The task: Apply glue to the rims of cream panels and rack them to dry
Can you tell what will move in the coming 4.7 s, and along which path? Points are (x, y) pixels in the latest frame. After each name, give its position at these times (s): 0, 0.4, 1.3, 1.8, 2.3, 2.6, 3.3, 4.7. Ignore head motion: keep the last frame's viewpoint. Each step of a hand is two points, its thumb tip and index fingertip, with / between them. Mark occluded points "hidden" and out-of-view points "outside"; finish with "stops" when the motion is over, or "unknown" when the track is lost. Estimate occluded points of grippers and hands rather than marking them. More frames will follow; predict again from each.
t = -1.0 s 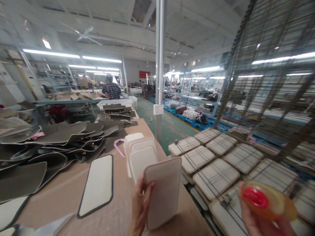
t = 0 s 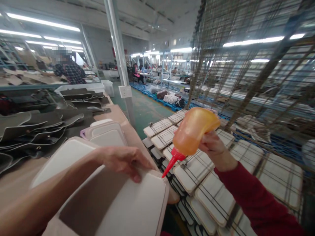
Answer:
amber glue squeeze bottle with red nozzle: (193, 132) (182, 134) (193, 138) (189, 142) (186, 148) (187, 150) (193, 147) (171, 138)
cream rounded rectangular panel: (111, 203) (104, 202) (98, 207) (91, 205) (91, 198) (93, 195) (103, 186) (111, 180)
left hand: (143, 191)/(159, 182) (137, 192)/(157, 183) (129, 177)/(146, 171) (122, 170)/(140, 164) (119, 162)/(135, 158) (117, 159)/(133, 153) (115, 149)/(128, 138) (114, 142)/(121, 136)
right hand: (201, 138)/(194, 125) (188, 138)/(184, 123) (195, 144)/(196, 127) (189, 149)/(193, 134) (187, 155)/(190, 131) (187, 157)/(188, 133) (192, 153)/(198, 142) (170, 142)/(175, 137)

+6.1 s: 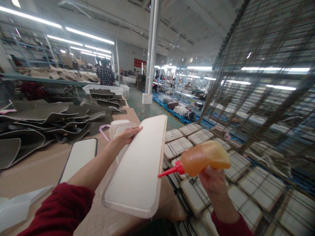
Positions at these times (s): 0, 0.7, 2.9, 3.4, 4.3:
amber glue squeeze bottle with red nozzle: (203, 158) (208, 164) (204, 169) (199, 170) (167, 151)
cream rounded rectangular panel: (140, 164) (141, 154) hidden hidden (153, 137)
right hand: (204, 164)/(203, 154) (210, 172)/(210, 158) (201, 171)/(210, 166) (195, 171)/(207, 166) (173, 151)/(167, 148)

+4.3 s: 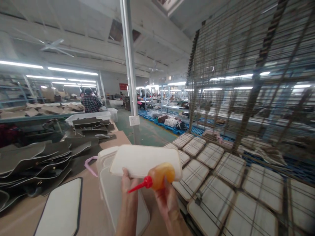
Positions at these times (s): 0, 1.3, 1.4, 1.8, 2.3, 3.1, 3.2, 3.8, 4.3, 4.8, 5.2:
amber glue squeeze bottle with red nozzle: (160, 176) (168, 180) (173, 186) (208, 155) (205, 155) (212, 166) (213, 167) (215, 171) (209, 170) (200, 171) (195, 171)
cream rounded rectangular panel: (146, 161) hidden hidden (126, 189) (123, 197) (119, 203) (119, 202) (126, 201) (132, 200) (136, 198) (136, 198)
right hand: (166, 175)/(160, 172) (174, 180)/(171, 178) (180, 182)/(175, 181) (211, 157)/(210, 151) (207, 159)/(208, 148) (215, 172)/(212, 152) (216, 173)/(214, 153) (213, 175)/(222, 161) (208, 173)/(216, 163) (200, 175)/(206, 165) (195, 175)/(201, 166)

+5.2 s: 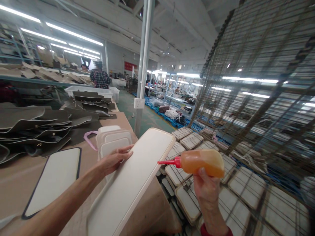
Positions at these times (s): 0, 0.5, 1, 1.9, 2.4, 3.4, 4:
amber glue squeeze bottle with red nozzle: (201, 163) (197, 163) (194, 166) (188, 171) (182, 175) (175, 170) (190, 157)
cream rounded rectangular panel: (135, 176) (135, 176) (136, 173) (137, 160) (135, 153) (137, 170) (136, 171)
left hand: (136, 154)/(137, 146) (136, 151)/(137, 144) (136, 149)/(136, 142) (136, 141)/(137, 136) (133, 136)/(132, 132) (140, 153)/(145, 145) (139, 156)/(146, 147)
right hand: (200, 166)/(207, 159) (196, 166)/(200, 161) (194, 169)/(196, 165) (187, 175)/(192, 164) (186, 175)/(187, 165) (173, 173)/(187, 160) (183, 163)/(198, 155)

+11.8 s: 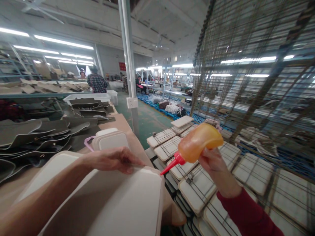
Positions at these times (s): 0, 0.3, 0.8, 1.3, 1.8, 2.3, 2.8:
amber glue squeeze bottle with red nozzle: (198, 143) (191, 142) (183, 141) (187, 144) (191, 146) (189, 149) (190, 153)
cream rounded rectangular panel: (111, 205) (109, 206) (104, 207) (99, 203) (102, 202) (99, 200) (99, 195)
left hand: (134, 175)/(147, 170) (135, 177)/(147, 175) (132, 179)/(146, 178) (130, 173)/(142, 172) (126, 167)/(140, 165) (124, 163)/(137, 162) (122, 160)/(135, 155)
right hand: (202, 149)/(201, 131) (195, 148)/(191, 127) (187, 147)/(182, 126) (189, 149)/(186, 130) (192, 151)/(194, 140) (190, 155)/(191, 144) (189, 160)/(188, 142)

